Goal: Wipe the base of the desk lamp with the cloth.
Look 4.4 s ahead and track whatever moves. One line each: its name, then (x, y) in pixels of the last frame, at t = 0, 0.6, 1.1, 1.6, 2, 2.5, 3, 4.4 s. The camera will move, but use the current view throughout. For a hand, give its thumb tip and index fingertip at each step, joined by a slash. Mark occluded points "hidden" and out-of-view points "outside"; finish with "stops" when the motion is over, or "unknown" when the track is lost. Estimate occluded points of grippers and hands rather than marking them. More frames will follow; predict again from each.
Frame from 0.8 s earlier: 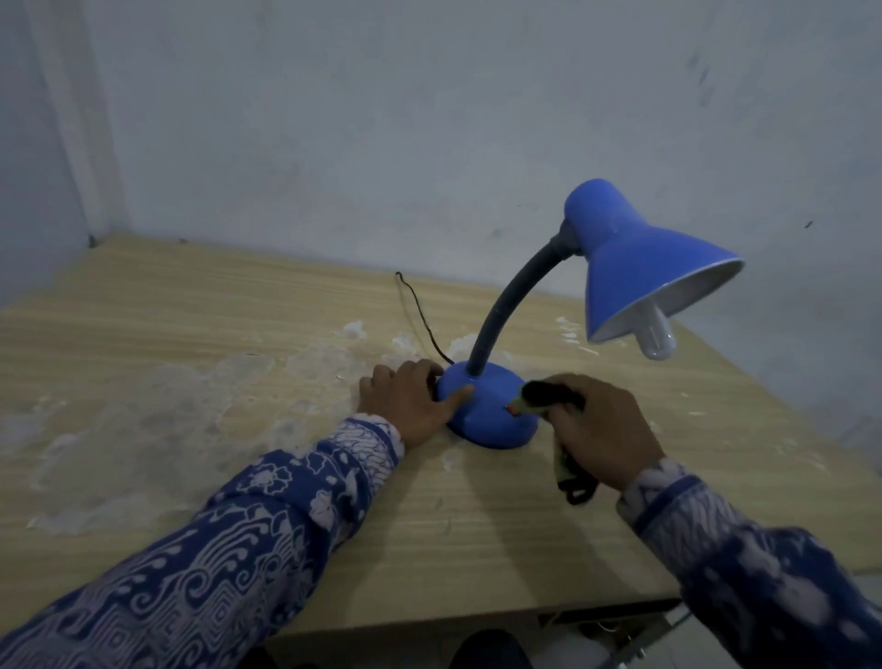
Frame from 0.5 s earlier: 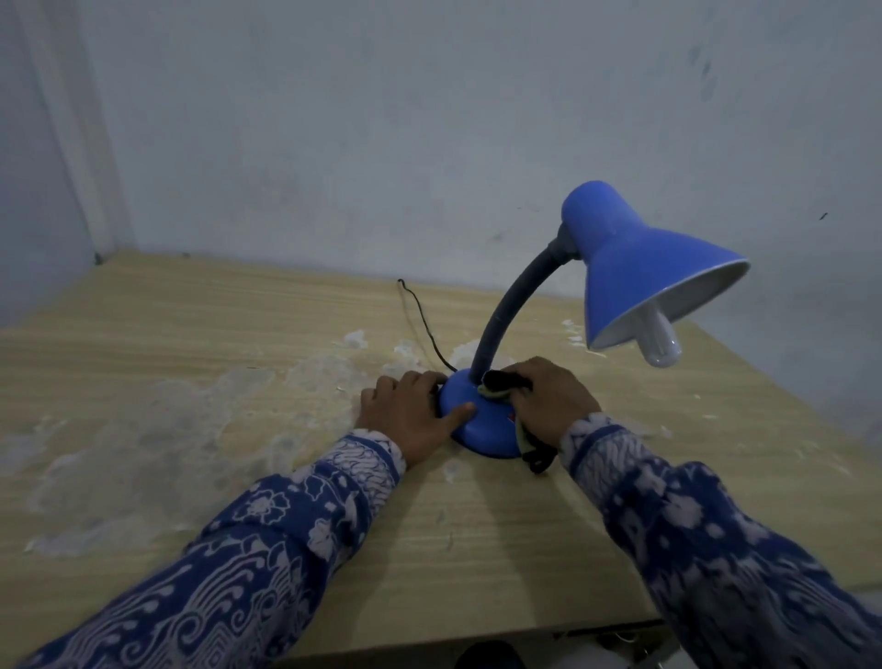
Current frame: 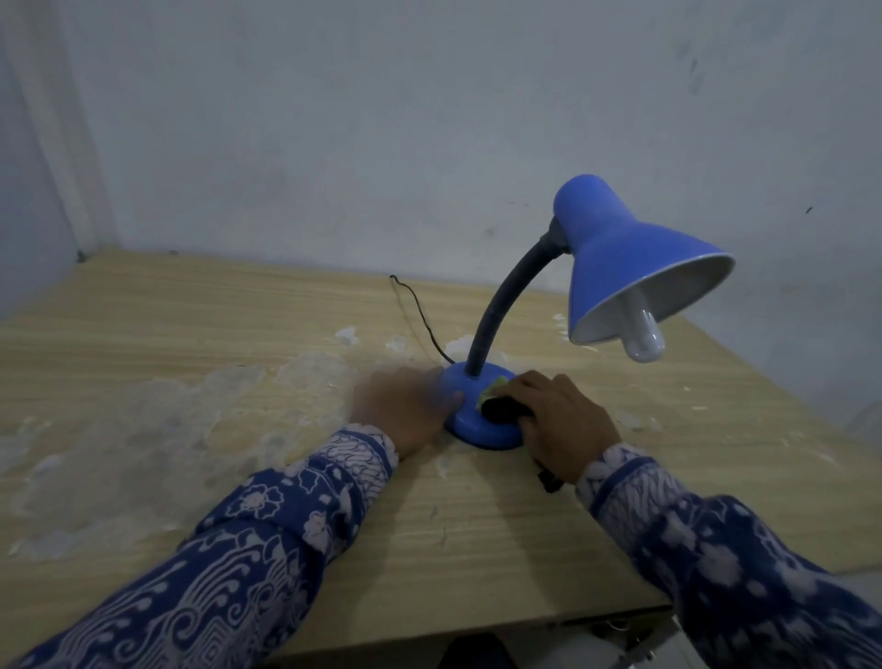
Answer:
blue desk lamp: (543, 295) (537, 295) (533, 298) (516, 299) (483, 289) (486, 290) (468, 279) (454, 250)
black and yellow-green cloth: (513, 417) (548, 443) (554, 385) (529, 386) (512, 368) (502, 370) (528, 361) (515, 329)
left hand: (460, 394)/(441, 366) (457, 392)/(437, 365) (501, 414)/(450, 366) (506, 427)/(463, 373) (476, 412)/(449, 359) (470, 413)/(446, 348) (452, 395)/(417, 345) (450, 347)/(419, 302)
right hand: (521, 409)/(489, 392) (540, 433)/(512, 426) (537, 356)/(534, 363) (531, 377)/(508, 367) (509, 360)/(491, 347) (495, 353)/(487, 350) (527, 344)/(518, 332) (514, 339)/(519, 319)

